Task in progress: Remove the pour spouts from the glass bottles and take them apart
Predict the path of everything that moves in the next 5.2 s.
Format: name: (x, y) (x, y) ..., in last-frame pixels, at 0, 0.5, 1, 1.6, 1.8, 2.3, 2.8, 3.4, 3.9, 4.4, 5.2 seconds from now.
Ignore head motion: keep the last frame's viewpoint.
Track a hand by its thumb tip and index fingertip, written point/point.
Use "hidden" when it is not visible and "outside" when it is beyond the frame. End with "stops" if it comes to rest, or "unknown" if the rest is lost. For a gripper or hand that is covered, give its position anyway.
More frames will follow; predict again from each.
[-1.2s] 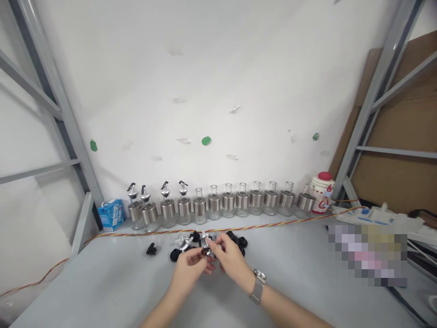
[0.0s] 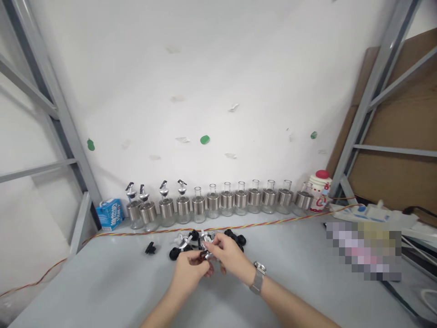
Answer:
silver pour spout with black lever: (206, 254) (208, 252) (210, 253) (213, 248) (213, 250) (208, 249) (205, 245) (209, 249) (209, 251) stops
left hand: (208, 265)/(214, 265) (211, 253)/(213, 259) (207, 247)/(206, 262) (200, 249)/(197, 261) (198, 248)/(196, 259) (197, 243)/(198, 236) (204, 249)/(203, 245) (203, 252)/(204, 253) (203, 253)/(205, 252) (203, 254)/(205, 242) (204, 256)/(212, 256)
right hand: (205, 243)/(213, 249) (208, 238)/(215, 245) (208, 235)/(216, 245) (213, 229)/(219, 239) (212, 231)/(216, 241) (210, 234)/(213, 241) (212, 239)/(210, 244) (210, 235)/(210, 248) (209, 250)/(211, 249) (210, 253)/(209, 247) (208, 252)/(211, 250)

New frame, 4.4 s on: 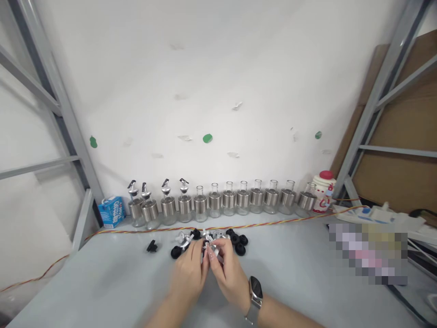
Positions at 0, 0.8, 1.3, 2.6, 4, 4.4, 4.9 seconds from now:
steel-sleeved glass bottle: (185, 208) (185, 208) (185, 208) (185, 208) (189, 238) (199, 241) (209, 257)
silver pour spout with black lever: (211, 250) (213, 252) (214, 251) (206, 222) hidden hidden hidden
silver pour spout with black lever: (184, 186) (184, 186) (184, 186) (184, 186) (221, 221) (229, 237) (236, 229)
left hand: (205, 253)/(207, 241) (206, 255)/(214, 255) (208, 252)/(214, 254) (193, 233)/(197, 233) (181, 243)/(188, 226) (188, 244)/(200, 232) (211, 269)/(209, 244)
right hand: (212, 252)/(211, 246) (210, 252)/(214, 250) (211, 247)/(215, 248) (202, 220)/(196, 213) (225, 228)/(224, 234) (223, 225)/(229, 240) (227, 233)/(234, 229)

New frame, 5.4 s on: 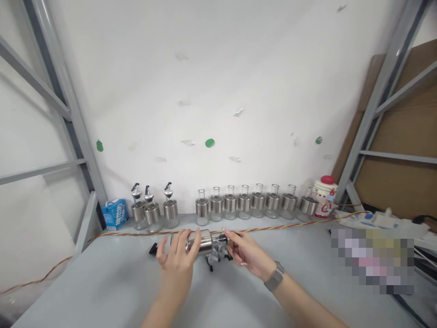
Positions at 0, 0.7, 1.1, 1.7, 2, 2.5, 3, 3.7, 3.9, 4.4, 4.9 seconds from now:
steel-sleeved glass bottle: (199, 242) (200, 243) (200, 244) (197, 243) (202, 246) (198, 251) (200, 245) (196, 244) (198, 245) (201, 253) (200, 250)
left hand: (186, 247)/(200, 233) (189, 244)/(203, 231) (186, 247)/(202, 231) (185, 248)/(200, 230) (189, 248)/(206, 233) (189, 258)/(202, 234) (187, 249)/(204, 232) (183, 252)/(198, 231) (186, 248)/(201, 232) (194, 266)/(206, 237) (189, 260)/(202, 235)
right hand: (226, 230)/(225, 240) (229, 229)/(229, 240) (227, 231)/(233, 243) (227, 231)/(227, 241) (227, 231)/(229, 246) (226, 238)/(231, 235) (225, 231)/(226, 246) (224, 232)/(226, 235) (225, 232)/(224, 245) (229, 243)/(236, 236) (224, 232)/(229, 238)

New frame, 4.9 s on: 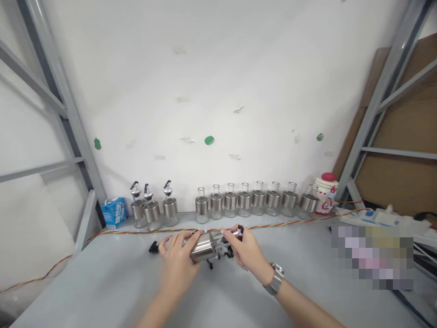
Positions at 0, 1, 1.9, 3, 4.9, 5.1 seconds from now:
steel-sleeved glass bottle: (200, 248) (198, 277) (195, 289) (187, 211) (187, 205) (187, 205)
silver pour spout with black lever: (234, 234) (244, 237) (250, 218) (239, 226) (233, 236) (220, 241)
black rubber spout stopper: hidden (231, 241) (241, 218) (230, 231) (226, 238) (219, 238)
left hand: (189, 258)/(202, 233) (192, 304)/(201, 269) (189, 311)/(198, 280) (194, 217)/(185, 209) (219, 266)/(216, 261) (216, 248)/(212, 246)
right hand: (224, 229)/(229, 236) (236, 248)/(231, 235) (241, 214)/(241, 218) (230, 223)/(231, 227) (227, 226)/(232, 240) (222, 233)/(223, 248)

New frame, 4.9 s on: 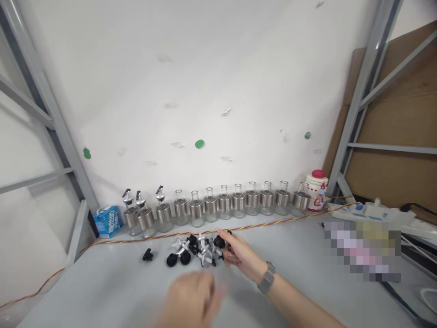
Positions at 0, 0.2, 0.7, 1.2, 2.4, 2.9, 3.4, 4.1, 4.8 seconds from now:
silver pour spout with black lever: (225, 240) (213, 246) (207, 257) (219, 240) (189, 238) (182, 250) (192, 244) (201, 250) (209, 260)
black rubber spout stopper: (218, 241) (211, 242) (194, 243) (178, 245) (194, 274) hidden hidden hidden hidden
left hand: (210, 272)/(208, 266) (209, 252)/(206, 251) (201, 256)/(202, 263) (178, 235)/(181, 255) (193, 242)/(194, 242) (181, 236)/(188, 252) (190, 240)/(195, 244) (205, 251)/(203, 263) (210, 268)/(214, 258)
right hand: (219, 230)/(224, 244) (213, 237)/(215, 252) (208, 243)/(210, 262) (222, 236)/(230, 250) (205, 253)/(210, 269) (194, 296)/(188, 275) (212, 238)/(215, 255) (218, 232)/(216, 257) (211, 246)/(216, 261)

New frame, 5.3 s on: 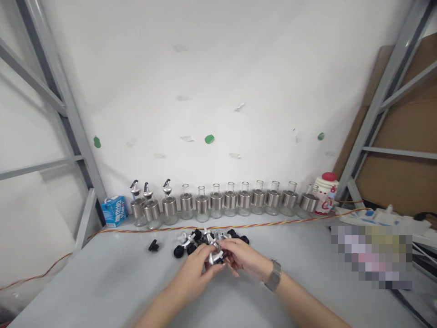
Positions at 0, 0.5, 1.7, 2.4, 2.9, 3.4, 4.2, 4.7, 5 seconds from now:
silver pour spout with black lever: (216, 258) (208, 258) (207, 258) (192, 231) (206, 248) (209, 256) (213, 257) (214, 261) (214, 262)
left hand: (220, 263)/(221, 252) (208, 243)/(214, 268) (210, 239)/(210, 268) (202, 230)/(201, 236) (212, 250)/(211, 252) (211, 259)/(214, 253) (215, 260)/(218, 252) (216, 261)/(218, 262) (216, 262)/(218, 266)
right hand: (218, 239)/(222, 254) (215, 248)/(219, 256) (212, 250)/(219, 262) (226, 240)/(225, 243) (225, 241)/(216, 226) (215, 254)/(210, 236) (213, 249)/(213, 245) (213, 255)/(214, 250) (215, 255)/(216, 255)

